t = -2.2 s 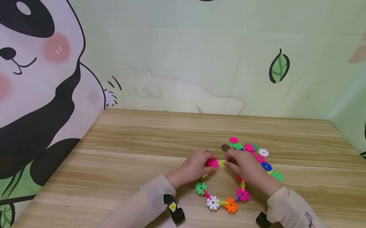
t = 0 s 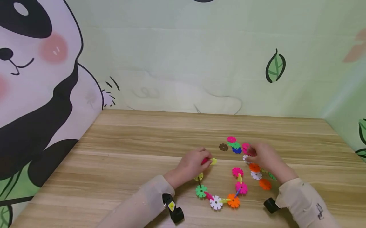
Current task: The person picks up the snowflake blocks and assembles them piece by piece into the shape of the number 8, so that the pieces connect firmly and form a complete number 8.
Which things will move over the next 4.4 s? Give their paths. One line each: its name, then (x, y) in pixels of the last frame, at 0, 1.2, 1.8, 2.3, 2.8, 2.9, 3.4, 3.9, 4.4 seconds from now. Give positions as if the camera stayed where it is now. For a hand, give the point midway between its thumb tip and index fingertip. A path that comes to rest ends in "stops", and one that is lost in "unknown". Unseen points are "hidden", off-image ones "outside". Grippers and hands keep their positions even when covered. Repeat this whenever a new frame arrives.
yellow snowflake block: (214, 162) (213, 161) (216, 162) (216, 159) (213, 158) (212, 159) (208, 162) stops
white snowflake block: (246, 158) (228, 157) (224, 160) (221, 160) (219, 158) (218, 158) (214, 161) stops
right hand: (240, 155) (223, 151) (219, 154) (217, 153) (217, 151) (216, 152) (214, 155) (234, 147) (249, 155)

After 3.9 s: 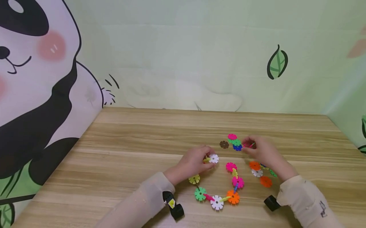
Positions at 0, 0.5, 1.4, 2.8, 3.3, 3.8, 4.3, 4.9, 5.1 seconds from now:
white snowflake block: (214, 158) (213, 158) (212, 159) (211, 159) (211, 159) (210, 158) (210, 158) (207, 158) (206, 157)
pink snowflake block: (258, 155) (257, 154) (251, 144) (232, 152) (222, 156) (218, 159) (217, 158) (214, 158) (213, 158)
right hand: (234, 145) (250, 153) (244, 143) (226, 149) (219, 154) (215, 157) (214, 157) (217, 156) (217, 156)

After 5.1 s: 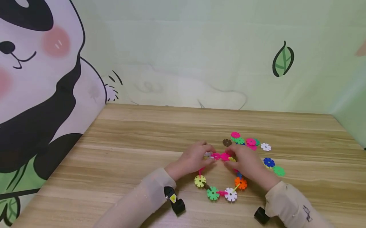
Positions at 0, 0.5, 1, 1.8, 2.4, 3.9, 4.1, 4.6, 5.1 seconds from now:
ring of linked colorful snowflake blocks: (220, 177) (220, 177) (220, 177) (218, 174) (216, 167) (211, 158) stops
white snowflake block: (209, 155) (209, 157) (209, 157) (206, 153) (205, 148) (200, 144) stops
pink snowflake block: (216, 156) (218, 158) (217, 158) (216, 155) (213, 149) (207, 142) stops
green snowflake block: (240, 141) (240, 141) (240, 141) (240, 141) (240, 141) (240, 139) (240, 139) (239, 139) (234, 161)
left hand: (211, 153) (211, 153) (210, 153) (209, 151) (207, 146) (223, 167) (223, 170) (220, 171) (218, 169)
right hand: (220, 155) (218, 155) (218, 155) (216, 150) (216, 147) (234, 137) (232, 138) (235, 137) (230, 158)

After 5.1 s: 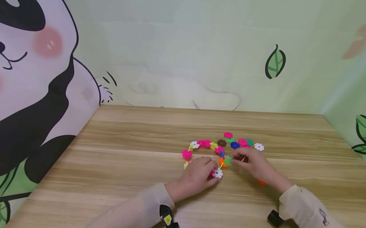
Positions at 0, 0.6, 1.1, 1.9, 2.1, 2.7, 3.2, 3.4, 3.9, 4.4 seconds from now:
green snowflake block: (228, 161) (224, 171) (222, 172) (223, 172) (222, 171) (223, 168) stops
orange snowflake block: (252, 163) (252, 163) (252, 163) (252, 163) (252, 163) (252, 163) (253, 163) (251, 162) (233, 170) (232, 169)
left hand: (213, 170) (213, 170) (213, 170) (213, 170) (213, 170) (213, 165) (220, 163) stops
right hand: (225, 158) (221, 166) (219, 167) (219, 169) (218, 168) (239, 157) (244, 161) (243, 157) (227, 163) (226, 161)

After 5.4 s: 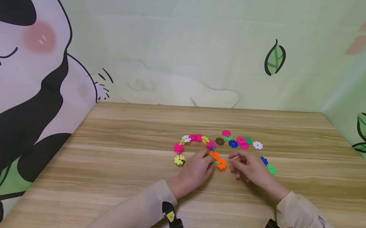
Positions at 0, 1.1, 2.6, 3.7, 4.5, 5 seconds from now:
ring of linked colorful snowflake blocks: (197, 153) (196, 151) (194, 152) (195, 153) (195, 170) (198, 180)
yellow snowflake block: (182, 142) (181, 142) (179, 142) (180, 144) (181, 172) (182, 192)
white snowflake block: (186, 139) (185, 138) (183, 138) (183, 140) (173, 161) (176, 185)
pink snowflake block: (193, 137) (192, 137) (189, 136) (190, 138) (177, 157) (176, 178)
orange snowflake block: (221, 165) (221, 163) (218, 162) (219, 163) (221, 162) (216, 160)
white snowflake block: hidden (252, 168) (226, 164) (226, 164) (226, 158) (219, 153)
left hand: (210, 159) (216, 159) (215, 158) (216, 160) (209, 159) (202, 157)
right hand: (223, 156) (243, 164) (222, 163) (220, 163) (222, 155) (215, 150)

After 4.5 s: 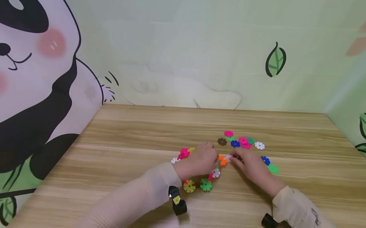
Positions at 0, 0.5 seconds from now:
ring of linked colorful snowflake blocks: (198, 170) (201, 179)
yellow snowflake block: (184, 171) (185, 191)
white snowflake block: (176, 161) (179, 184)
pink snowflake block: (180, 156) (179, 177)
white snowflake block: (228, 158) (221, 153)
left hand: (211, 158) (204, 156)
right hand: (224, 154) (217, 150)

